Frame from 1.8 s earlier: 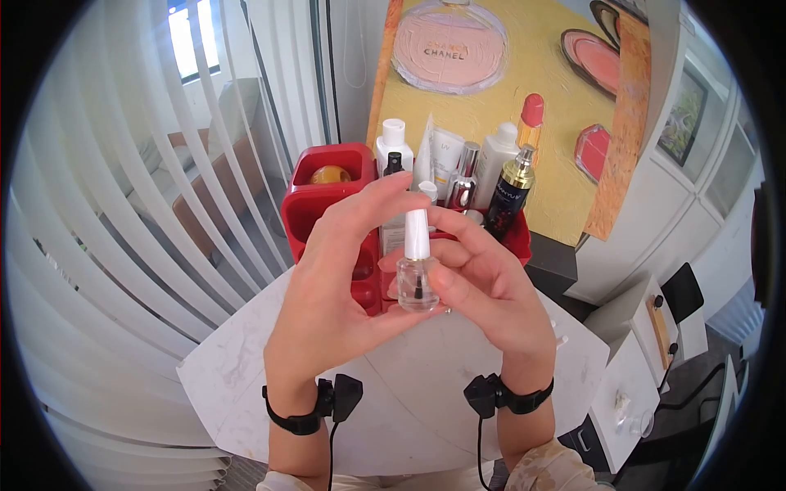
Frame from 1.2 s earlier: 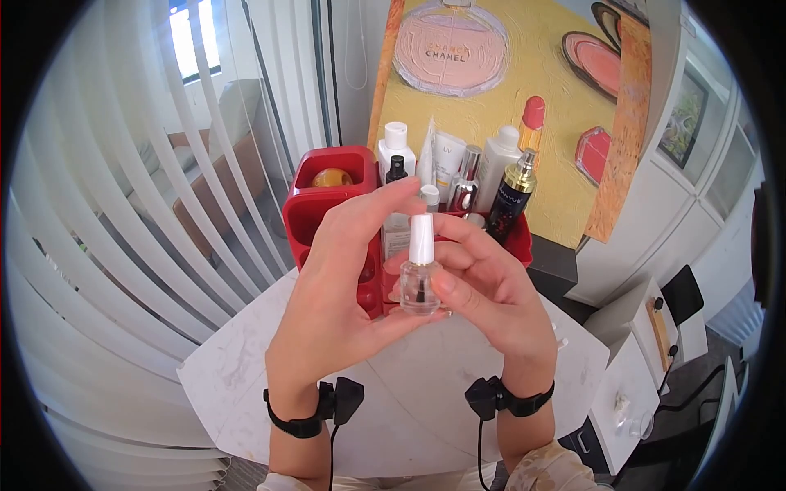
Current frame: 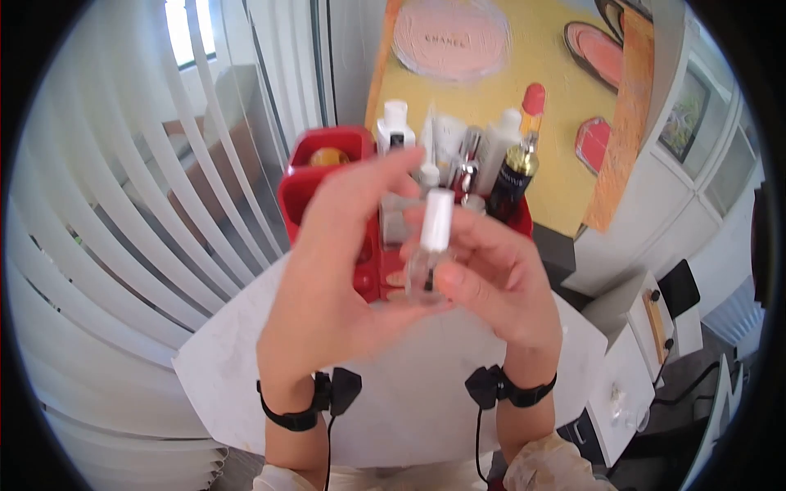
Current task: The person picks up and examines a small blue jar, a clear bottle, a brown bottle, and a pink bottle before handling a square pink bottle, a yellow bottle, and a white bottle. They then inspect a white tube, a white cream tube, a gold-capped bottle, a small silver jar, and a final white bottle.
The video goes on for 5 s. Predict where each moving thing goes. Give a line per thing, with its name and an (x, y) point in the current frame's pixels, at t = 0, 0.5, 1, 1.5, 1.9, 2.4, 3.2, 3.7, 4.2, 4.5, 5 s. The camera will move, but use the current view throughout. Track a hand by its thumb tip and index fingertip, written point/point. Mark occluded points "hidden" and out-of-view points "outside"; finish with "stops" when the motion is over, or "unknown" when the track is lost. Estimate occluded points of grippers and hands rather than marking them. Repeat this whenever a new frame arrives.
clear nail polish bottle with white cap: (431, 252) (584, 291) (557, 361) (540, 351) stops
white pump bottle with silver collar: (427, 179) (427, 179) (427, 179) (427, 179) (427, 179) (427, 179) (434, 180) (448, 181) (397, 293) (389, 307) (378, 305)
left hand: (438, 299)/(408, 152) (396, 284)/(345, 146) (368, 284)/(339, 176) (376, 294)/(346, 178) (348, 285)/(294, 159) (337, 279)/(286, 158) (336, 271)/(281, 153) (351, 252)/(314, 171) (391, 278)/(361, 256) (362, 236)/(340, 270) (346, 229)/(325, 267)
right hand: (441, 274)/(420, 209) (572, 308)/(592, 245) (546, 367)/(563, 355) (529, 357)/(549, 339) (553, 339)/(572, 331) (471, 242)/(471, 224) (437, 211)/(415, 188) (456, 172)/(449, 135) (435, 218)/(377, 252) (402, 245)/(363, 262) (391, 252)/(361, 253)

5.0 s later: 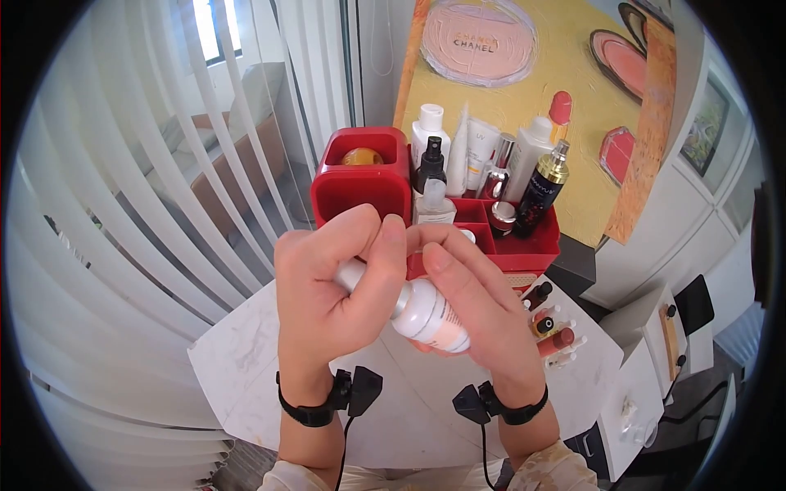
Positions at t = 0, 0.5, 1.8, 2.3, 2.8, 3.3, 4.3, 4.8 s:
white pump bottle with silver collar: (410, 306) (398, 294) (410, 251) (412, 253) (425, 261) (423, 263) (429, 260) (434, 257)
left hand: (389, 227)/(364, 264) (375, 215)/(354, 253) (391, 287)/(366, 174) (395, 283)/(373, 216) (400, 298)/(402, 239) (392, 281)/(383, 240) (394, 305)/(384, 239) (383, 303)/(368, 223)
right hand: (432, 252)/(400, 252) (413, 281)/(432, 232) (442, 282)/(445, 220) (443, 284)/(445, 223) (453, 286)/(455, 227) (452, 289)/(454, 230) (467, 287)/(469, 226) (478, 288)/(477, 221)

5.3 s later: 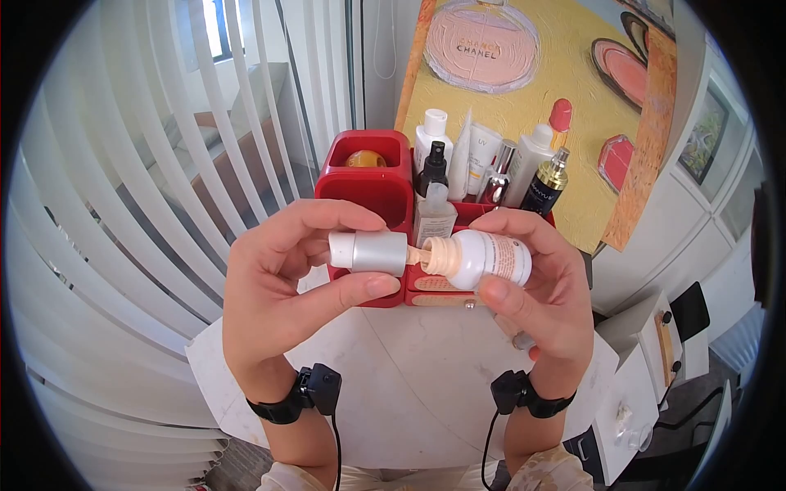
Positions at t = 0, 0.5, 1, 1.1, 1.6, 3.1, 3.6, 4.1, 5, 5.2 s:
white pump bottle with silver collar: (442, 257) (439, 259) (436, 260) (436, 261) (443, 255) (432, 257) (437, 250) (433, 260) (427, 265) (423, 255)
left hand: (389, 298)/(370, 224) (387, 295)/(375, 227) (393, 304)/(382, 235) (393, 301)/(378, 235) (381, 292)/(368, 229) (385, 257)/(370, 225) (374, 247)/(364, 221) (398, 290)/(383, 227) (394, 297)/(386, 238) (390, 287)/(379, 228)

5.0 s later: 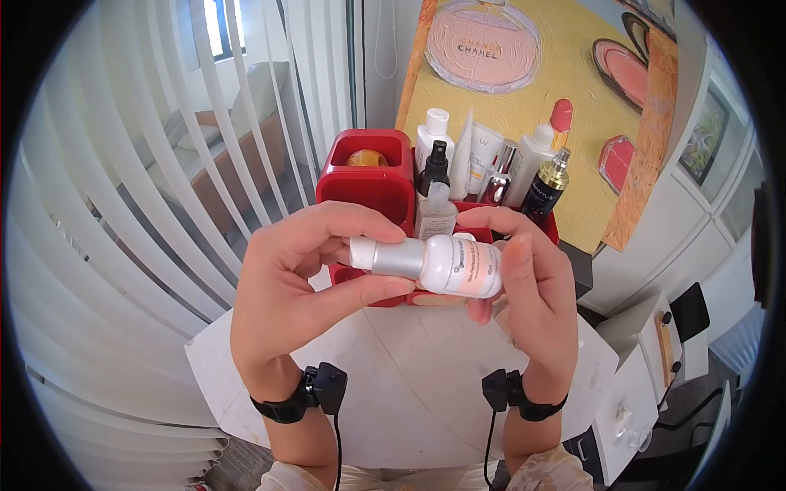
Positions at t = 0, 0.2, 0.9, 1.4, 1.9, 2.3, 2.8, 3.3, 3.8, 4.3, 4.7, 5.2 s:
white pump bottle with silver collar: (430, 263) (427, 253) (425, 248) (424, 257) (421, 255) (430, 265) (406, 263) (417, 248) (318, 304) (323, 298) (327, 305) hidden
left hand: (397, 296)/(389, 235) (393, 285)/(382, 226) (395, 286)/(378, 225) (393, 292)/(382, 235) (389, 293)/(378, 233) (398, 300)/(394, 245) (406, 269)/(383, 177) (433, 283)/(407, 215) (321, 304)/(306, 284) (324, 299)/(313, 287) (311, 290)/(296, 274) (438, 236)/(419, 199)
right hand: (491, 251)/(469, 225) (475, 262)/(467, 228) (463, 274)/(473, 203) (498, 249)/(471, 219) (472, 266)/(453, 240) (475, 246)/(454, 243) (435, 290)/(410, 257) (410, 295)/(430, 230) (529, 284)/(560, 204) (591, 279)/(609, 209) (631, 240)/(630, 208) (605, 221)/(605, 201)

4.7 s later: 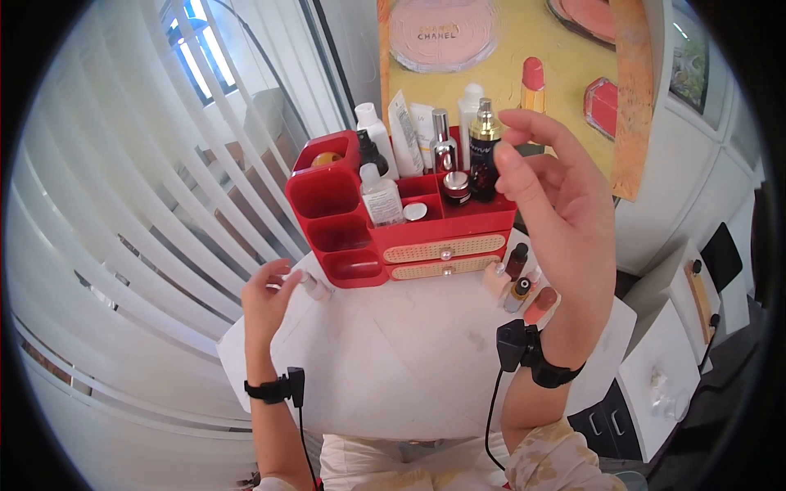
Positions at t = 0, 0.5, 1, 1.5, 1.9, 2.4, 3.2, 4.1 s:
clear flat bottle with white label: (381, 196) (381, 196) (365, 183) (360, 215) (368, 205) (406, 163) stops
left hand: (296, 275)/(286, 264) (366, 207)/(346, 182) (373, 183)/(358, 168) (348, 176)/(358, 172) (352, 167)/(364, 160) (362, 191)/(368, 163) (377, 210)/(376, 169) (375, 220)/(363, 163)
right hand: (503, 156)/(508, 126) (496, 150)/(499, 132) (480, 156)/(480, 133) (370, 229)/(376, 182) (373, 219)/(380, 179) (393, 182)/(410, 142) (399, 177)/(421, 132) (389, 180)/(417, 136)

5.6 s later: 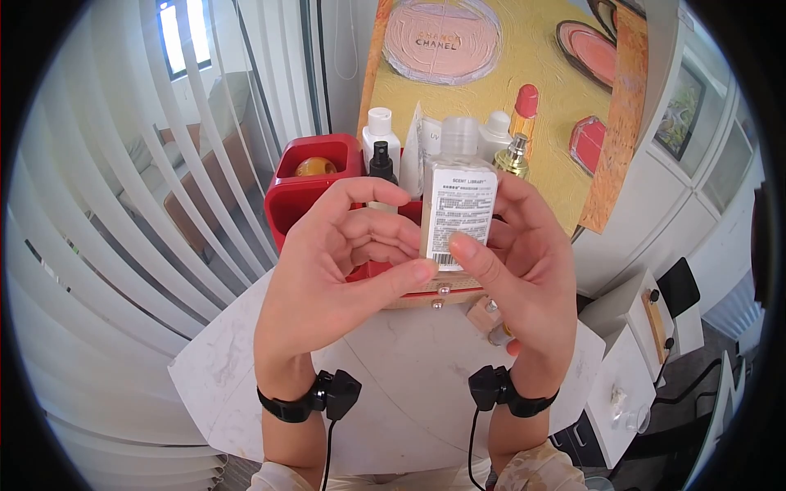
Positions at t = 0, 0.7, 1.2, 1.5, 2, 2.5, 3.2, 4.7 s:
clear flat bottle with white label: (458, 199) (349, 298) (250, 325) (255, 320) (258, 325) stops
dark brown spray bottle with cream label: (382, 166) (382, 166) (382, 166) (382, 166) (382, 166) (382, 166) (382, 183) (357, 342)
left hand: (427, 274)/(401, 198) (362, 324)/(347, 287) (261, 333)/(240, 331) (267, 333)/(244, 323) (300, 282)/(324, 297) (337, 276)/(368, 308) (320, 274)/(352, 304) (332, 264)/(367, 288)
right hand: (456, 238)/(474, 172) (453, 298)/(451, 219) (535, 283)/(529, 207) (562, 255)/(557, 199) (594, 204)/(585, 182) (527, 204)/(522, 183) (364, 204)/(392, 180) (382, 330)/(348, 336)

